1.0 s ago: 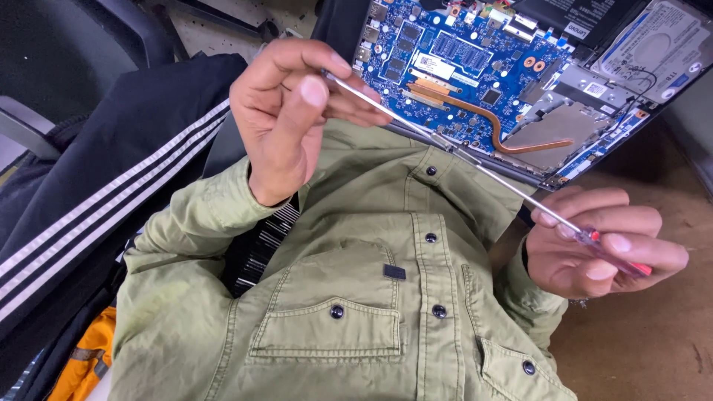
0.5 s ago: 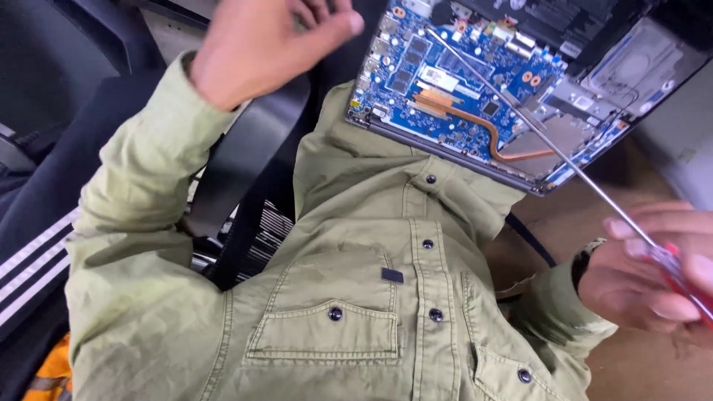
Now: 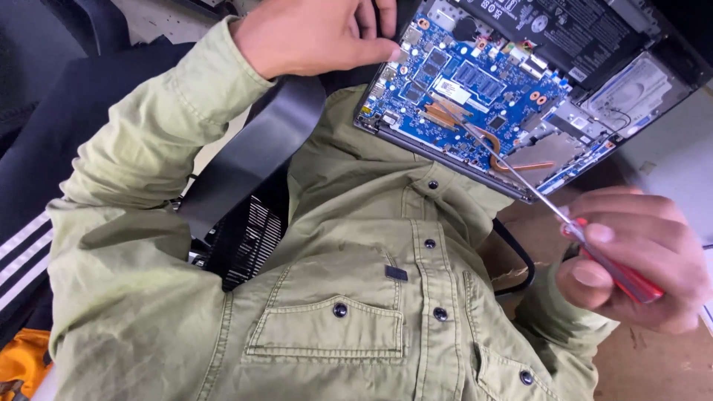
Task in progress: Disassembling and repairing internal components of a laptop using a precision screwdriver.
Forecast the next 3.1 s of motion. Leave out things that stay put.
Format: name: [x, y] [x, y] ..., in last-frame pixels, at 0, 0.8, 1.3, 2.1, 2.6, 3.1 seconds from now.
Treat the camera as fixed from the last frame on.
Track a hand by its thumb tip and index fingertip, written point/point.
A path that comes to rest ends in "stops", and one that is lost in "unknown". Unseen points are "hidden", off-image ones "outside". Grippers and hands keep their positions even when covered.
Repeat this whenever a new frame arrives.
red-handled precision screwdriver: [551, 207] [532, 198] [426, 215] [423, 206] [421, 205] [438, 182]
left hand: [398, 55]/[382, 38] [400, 59]/[384, 43] [428, 133]/[449, 137] [385, 115]/[427, 134] [406, 146]/[450, 136] [424, 164]/[454, 137]
right hand: [592, 275]/[601, 231] [564, 258]/[573, 223] [403, 228]/[422, 200] [414, 180]/[494, 192] [421, 188]/[502, 188] [403, 200]/[492, 182]

